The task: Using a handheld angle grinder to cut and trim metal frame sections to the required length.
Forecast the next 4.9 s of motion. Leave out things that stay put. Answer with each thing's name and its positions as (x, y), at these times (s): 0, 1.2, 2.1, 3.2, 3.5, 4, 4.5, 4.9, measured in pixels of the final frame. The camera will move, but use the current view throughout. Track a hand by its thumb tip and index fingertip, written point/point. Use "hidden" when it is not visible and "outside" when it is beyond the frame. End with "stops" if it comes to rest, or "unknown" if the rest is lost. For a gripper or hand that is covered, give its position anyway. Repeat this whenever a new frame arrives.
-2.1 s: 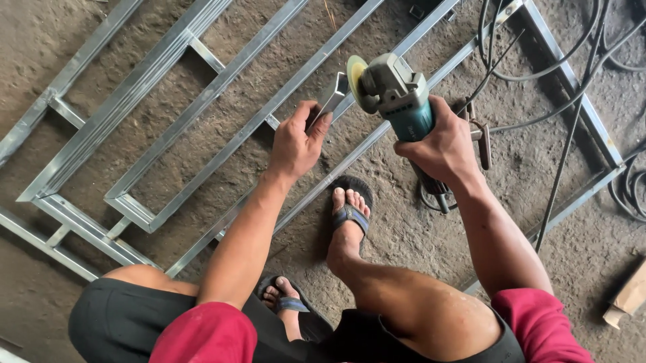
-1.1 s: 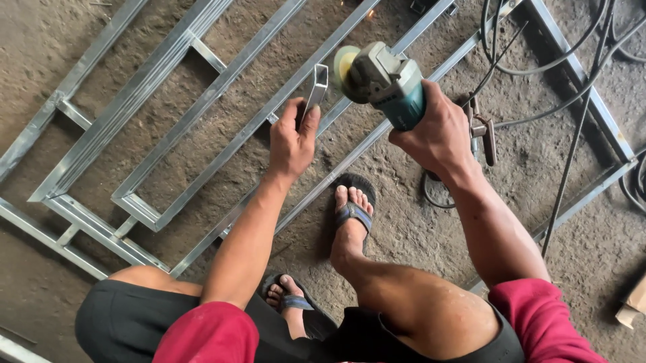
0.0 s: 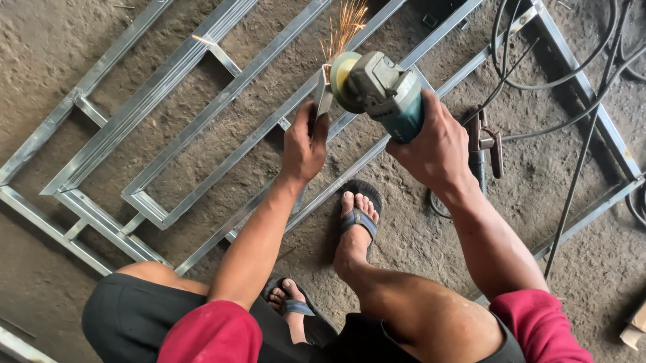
teal angle grinder: (392, 101) (359, 80) outside (269, 81) (280, 83) (275, 80) (274, 83) (268, 87)
short mitered square metal tube: (317, 119) (293, 119) (307, 137) (120, 264) (118, 257) (127, 235) (127, 231) (130, 226)
left hand: (329, 118)/(326, 107) (305, 112)/(298, 104) (324, 101)/(315, 116) (106, 243)/(102, 258) (99, 230)/(98, 243) (108, 213)/(108, 226) (105, 210)/(103, 219) (110, 204)/(107, 210)
right hand: (395, 145)/(417, 94) (368, 127)/(384, 71) (304, 9)/(308, 12) (271, 95)/(274, 96) (276, 91)/(278, 81) (274, 92)/(280, 81) (274, 93)/(279, 84) (268, 96)/(269, 87)

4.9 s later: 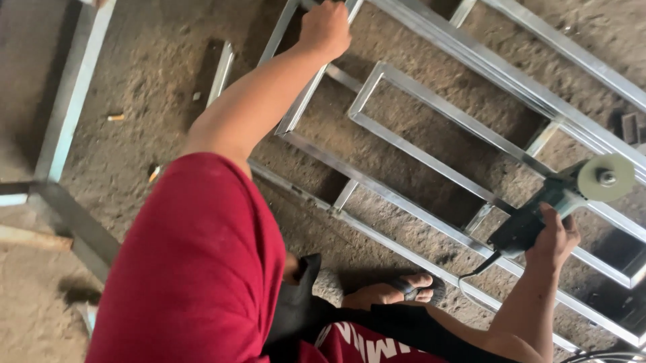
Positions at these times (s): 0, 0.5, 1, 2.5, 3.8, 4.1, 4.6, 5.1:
teal angle grinder: (553, 205) (550, 206) (550, 206) (553, 206) (564, 209) (563, 208) (566, 206) (565, 202)
short mitered square metal tube: (321, 58) (316, 66) (318, 66) (319, 66) hidden hidden hidden (336, 72)
left hand: (345, 32)/(338, 30) (324, 74)/(313, 79) (328, 73)/(321, 74) (320, 70)/(309, 79) (444, 29)/(455, 20) (433, 27)/(434, 14) (424, 31)/(426, 16) unknown
right hand: (544, 207)/(548, 203) (542, 211)/(547, 202) (541, 212)/(545, 203) (541, 210)/(547, 207) (528, 235)/(555, 233) (525, 233)/(560, 232) (528, 236)/(561, 235) (538, 241)/(566, 240)

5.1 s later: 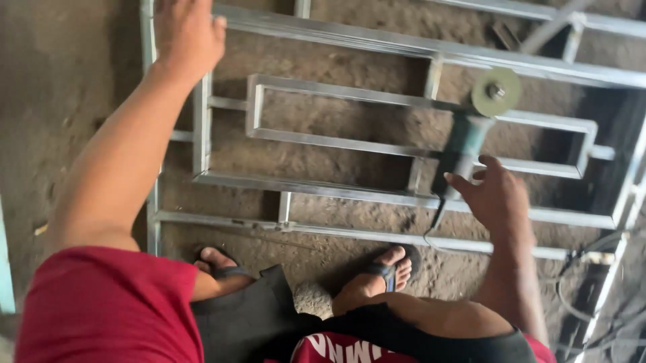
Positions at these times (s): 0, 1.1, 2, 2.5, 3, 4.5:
short mitered square metal tube: (203, 106) (144, 115) (190, 112) (187, 111) (187, 116) (183, 109)
right hand: (449, 176)/(477, 163) (331, 43)/(333, 31) (331, 43)/(331, 29) (328, 46)/(331, 30) (332, 47)/(332, 31) (325, 47)/(322, 31)

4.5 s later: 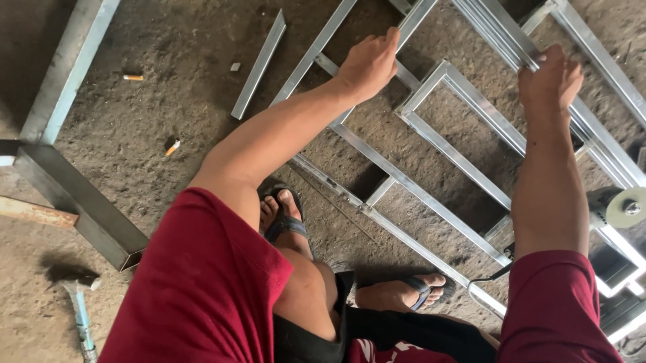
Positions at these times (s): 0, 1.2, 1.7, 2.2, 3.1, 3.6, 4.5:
teal angle grinder: (608, 212) (608, 212) (629, 249) outside outside outside outside
short mitered square metal tube: (389, 52) (511, 45) (507, 137) (547, 153) (530, 140) (544, 157) (520, 147)
left hand: (390, 56)/(399, 34) (514, 45)/(488, 53) (495, 128)/(480, 129) (548, 281)/(607, 259) (520, 142)/(532, 132) (531, 162)/(540, 147) (527, 159)/(539, 140)
right hand: (525, 72)/(536, 57) (558, 249)/(562, 260) (568, 221)/(566, 223) (630, 241)/(624, 234) (616, 270)/(619, 259) (610, 270)/(616, 262) (587, 244)/(592, 238)

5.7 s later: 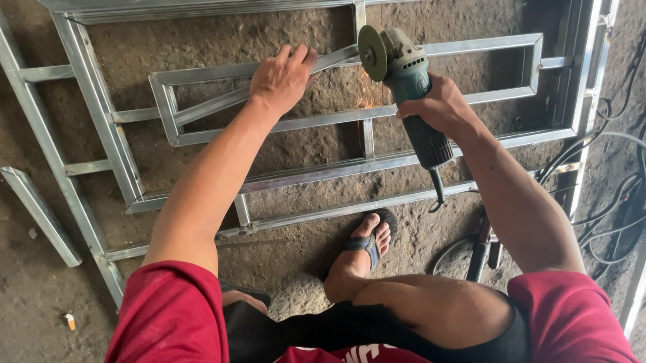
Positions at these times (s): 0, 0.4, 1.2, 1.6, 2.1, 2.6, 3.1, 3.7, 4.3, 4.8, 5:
left hand: (302, 65)/(309, 52) (309, 71)/(309, 53) (313, 74)/(308, 51) stops
right hand: (399, 113)/(407, 100) (399, 113)/(409, 98) (398, 120)/(408, 102) (397, 119)/(407, 102) (398, 115)/(405, 104) (398, 112)/(407, 103) (399, 102)/(403, 92) (405, 103)/(408, 98) (399, 95)/(404, 89) (398, 107)/(406, 97) (399, 103)/(404, 93)

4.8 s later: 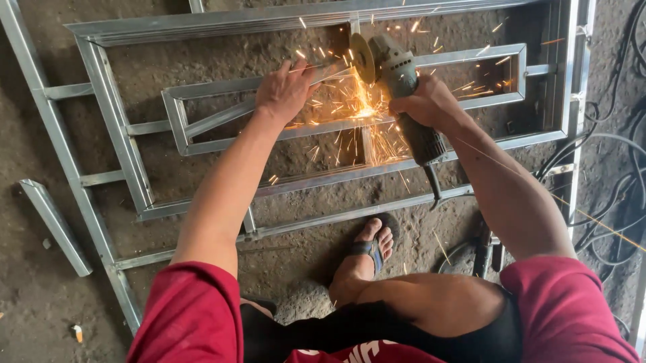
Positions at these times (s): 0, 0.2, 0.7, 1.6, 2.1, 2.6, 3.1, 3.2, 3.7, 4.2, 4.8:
teal angle grinder: (404, 91) (402, 86) (428, 92) (406, 110) (403, 101) (406, 96) (407, 93) (407, 93) (406, 91) (404, 90) (415, 89)
short mitered square metal tube: (270, 98) (270, 96) (255, 85) (258, 81) (256, 80) (255, 79) (255, 79) (255, 78) (255, 78) (254, 78) (260, 79)
left hand: (318, 83)/(309, 71) (316, 86)/(309, 70) (297, 65)/(317, 52) (309, 83)/(299, 63) stops
right hand: (393, 111)/(400, 102) (394, 107)/(397, 99) (417, 113)/(425, 99) (400, 130)/(405, 107) (398, 125)/(407, 101) (402, 120)/(408, 98) (402, 116)/(407, 94) (403, 114)/(406, 95) (403, 114)/(408, 90) (401, 113)/(405, 87) (411, 112)/(416, 86)

